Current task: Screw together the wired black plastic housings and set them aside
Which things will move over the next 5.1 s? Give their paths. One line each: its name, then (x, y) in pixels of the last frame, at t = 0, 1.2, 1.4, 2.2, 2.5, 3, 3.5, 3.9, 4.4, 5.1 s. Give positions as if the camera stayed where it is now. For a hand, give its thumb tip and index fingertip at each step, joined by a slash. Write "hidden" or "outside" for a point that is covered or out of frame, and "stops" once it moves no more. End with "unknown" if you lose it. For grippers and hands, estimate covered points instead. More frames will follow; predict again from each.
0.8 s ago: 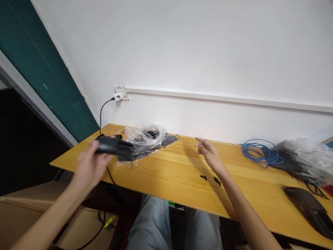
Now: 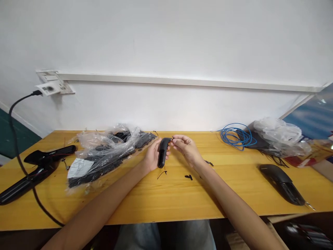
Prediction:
black plastic housing with wires: (163, 152) (157, 144) (156, 141) (161, 146) (162, 146) (162, 147) (168, 143) (166, 141) (166, 148) (167, 150)
left hand: (163, 138)/(169, 143) (161, 137)/(160, 138) (161, 136)/(159, 139) (166, 143)/(163, 137) (167, 143)/(163, 138) (168, 145)/(163, 138) (170, 148)/(167, 136) (167, 151)/(166, 137) (163, 156)/(166, 143) (164, 159)/(167, 145)
right hand: (172, 140)/(174, 137) (165, 150)/(167, 150) (169, 144)/(172, 143) (169, 146)/(170, 143) (169, 146)/(171, 143) (168, 147)/(170, 141) (171, 149)/(172, 133) (170, 152)/(174, 132) (169, 158)/(169, 136) (170, 161)/(168, 139)

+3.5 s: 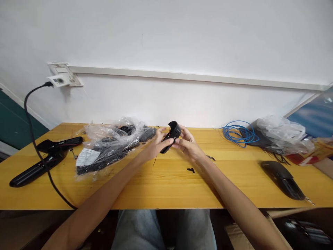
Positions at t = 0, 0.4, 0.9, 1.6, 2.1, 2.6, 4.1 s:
black plastic housing with wires: (171, 136) (170, 134) (169, 140) (170, 142) (170, 143) (172, 144) (174, 137)
left hand: (173, 140)/(170, 130) (170, 144)/(170, 130) (166, 148)/(169, 135) (167, 150)/(170, 137) (167, 152)/(170, 137) (168, 152)/(171, 141) (173, 145)/(171, 133)
right hand: (174, 141)/(175, 126) (173, 143)/(178, 125) (172, 150)/(173, 129) (173, 152)/(172, 131) (172, 154)/(172, 132) (173, 153)/(174, 133) (176, 140)/(180, 126)

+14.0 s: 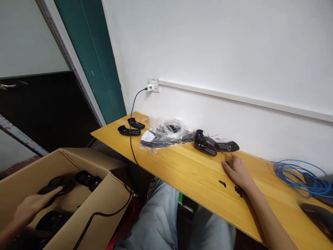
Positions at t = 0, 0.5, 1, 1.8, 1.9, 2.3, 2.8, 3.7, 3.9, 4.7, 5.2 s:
black plastic housing with wires: hidden (176, 130) (213, 129) (199, 117) (200, 117) (209, 127) (219, 142) (206, 137) (207, 142) (211, 146) (210, 147)
right hand: (224, 162)/(230, 156) (225, 161)/(226, 159) (234, 160)/(230, 161) (227, 162)/(224, 162) (228, 162)/(223, 162) (225, 162)/(222, 162) (233, 148)/(230, 149) (227, 142)/(224, 143) (227, 142)/(224, 141) (219, 146)/(217, 144) (218, 146)/(217, 146)

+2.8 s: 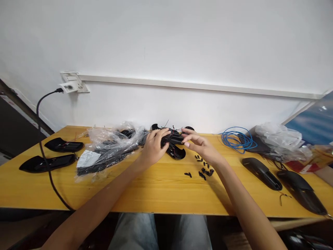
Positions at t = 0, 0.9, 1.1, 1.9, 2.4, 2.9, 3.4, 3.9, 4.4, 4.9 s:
black plastic housing with wires: (172, 139) (159, 138) (161, 143) (166, 146) (166, 147) (166, 147) (167, 149) (171, 147) (172, 141) (171, 143)
left hand: (166, 141)/(169, 130) (161, 131)/(162, 134) (163, 135)/(166, 138) (170, 141)/(169, 138) (170, 143)/(167, 137) (171, 144)/(169, 139) (172, 146)/(173, 139) (174, 148)/(172, 133) (173, 152)/(171, 134) (168, 152)/(171, 137)
right hand: (184, 143)/(183, 143) (177, 137)/(177, 138) (178, 138)/(177, 135) (172, 144)/(172, 141) (171, 144)/(172, 144) (172, 146)/(171, 141) (173, 150)/(169, 138) (175, 151)/(174, 134) (174, 152)/(179, 131) (173, 154)/(176, 132)

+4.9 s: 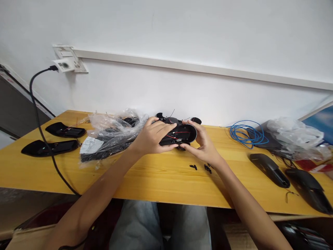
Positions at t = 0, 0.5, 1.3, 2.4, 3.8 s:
left hand: (175, 144)/(179, 128) (178, 150)/(184, 134) (179, 150)/(185, 133) (179, 140)/(181, 127) (181, 143)/(184, 125)
right hand: (181, 146)/(186, 122) (182, 152)/(190, 127) (184, 150)/(193, 124) (183, 139)/(187, 123) unknown

